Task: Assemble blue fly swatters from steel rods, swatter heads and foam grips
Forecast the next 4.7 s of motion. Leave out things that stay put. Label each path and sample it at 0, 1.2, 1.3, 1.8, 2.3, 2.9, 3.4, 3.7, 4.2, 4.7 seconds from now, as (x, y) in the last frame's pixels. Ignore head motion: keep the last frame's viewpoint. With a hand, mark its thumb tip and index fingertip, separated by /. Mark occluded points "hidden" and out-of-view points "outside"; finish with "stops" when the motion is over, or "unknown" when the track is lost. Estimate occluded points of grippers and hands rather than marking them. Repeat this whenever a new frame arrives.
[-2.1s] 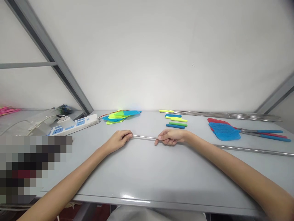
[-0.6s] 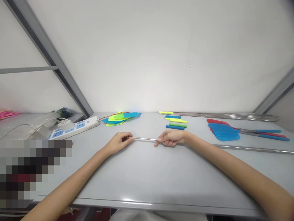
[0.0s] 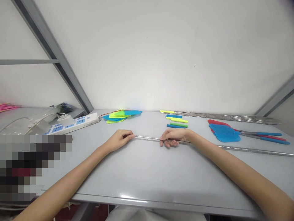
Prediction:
long shiny steel rods: (215, 146) (215, 147) (214, 146) (215, 150) (213, 149) (215, 152) stops
left hand: (134, 136)/(131, 141) (134, 136)/(129, 142) (134, 136)/(128, 142) (135, 137)/(129, 144) (139, 140)/(133, 147) (138, 136)/(131, 143) (138, 137)/(133, 143) (138, 137)/(136, 142) (138, 139)/(136, 143) (136, 136)/(133, 142)

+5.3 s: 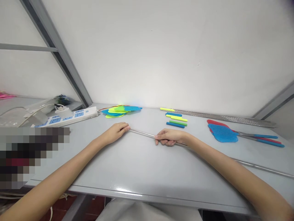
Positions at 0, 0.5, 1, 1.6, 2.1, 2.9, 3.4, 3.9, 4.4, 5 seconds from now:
left hand: (130, 127)/(125, 133) (132, 130)/(127, 136) (134, 132)/(130, 137) (136, 133)/(132, 138) (137, 134)/(133, 139) (139, 134)/(135, 140) (140, 135)/(137, 140) (140, 134)/(137, 140) (135, 130)/(131, 135) (133, 128)/(131, 133)

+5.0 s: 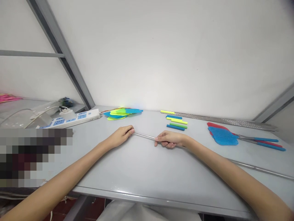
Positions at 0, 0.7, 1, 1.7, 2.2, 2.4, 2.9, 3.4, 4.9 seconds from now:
long shiny steel rods: (214, 155) (213, 154) (213, 155) (208, 152) (207, 151) (208, 153) (210, 157) (213, 158) (214, 160)
left hand: (134, 130)/(132, 135) (133, 129)/(130, 135) (133, 130)/(129, 136) (133, 132)/(126, 137) (136, 135)/(129, 141) (136, 135)/(129, 141) (138, 136)/(131, 143) (137, 134)/(131, 141) (135, 135)/(128, 140)
right hand: (157, 140)/(157, 147) (158, 139)/(157, 147) (158, 140)/(157, 147) (157, 141)/(158, 148) (157, 143)/(158, 149) (157, 144)/(157, 151) (155, 146)/(156, 152) (155, 143)/(154, 150) (153, 142)/(154, 148)

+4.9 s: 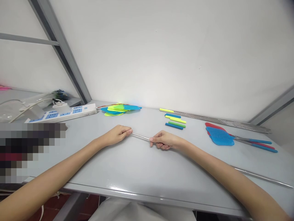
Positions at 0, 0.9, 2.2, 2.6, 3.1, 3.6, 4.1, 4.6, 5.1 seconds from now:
long shiny steel rods: (212, 160) (211, 159) (213, 165) (220, 168) (223, 166) stops
left hand: (132, 132)/(125, 137) (133, 135)/(129, 139) (140, 146)/(135, 149) (145, 139)/(138, 142) (147, 135)/(141, 140) stops
right hand: (151, 140)/(152, 146) (151, 139)/(158, 145) (149, 146)/(158, 152) (152, 140)/(159, 146) (154, 137)/(160, 143) stops

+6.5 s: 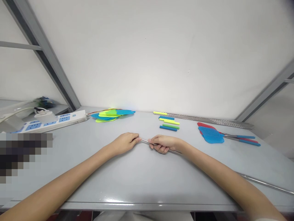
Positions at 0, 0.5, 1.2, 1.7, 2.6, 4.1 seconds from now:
long shiny steel rods: (216, 165) (216, 165) (212, 162) (210, 164) (207, 161) (212, 166)
left hand: (141, 139)/(135, 144) (141, 139)/(134, 144) (141, 142)/(134, 148) (142, 146)/(135, 151) (145, 150)/(138, 157) (145, 149)/(135, 153)
right hand: (149, 140)/(154, 148) (149, 140)/(153, 148) (149, 143)/(152, 151) (148, 146)/(153, 154) (148, 150)/(155, 158) (147, 146)/(150, 156)

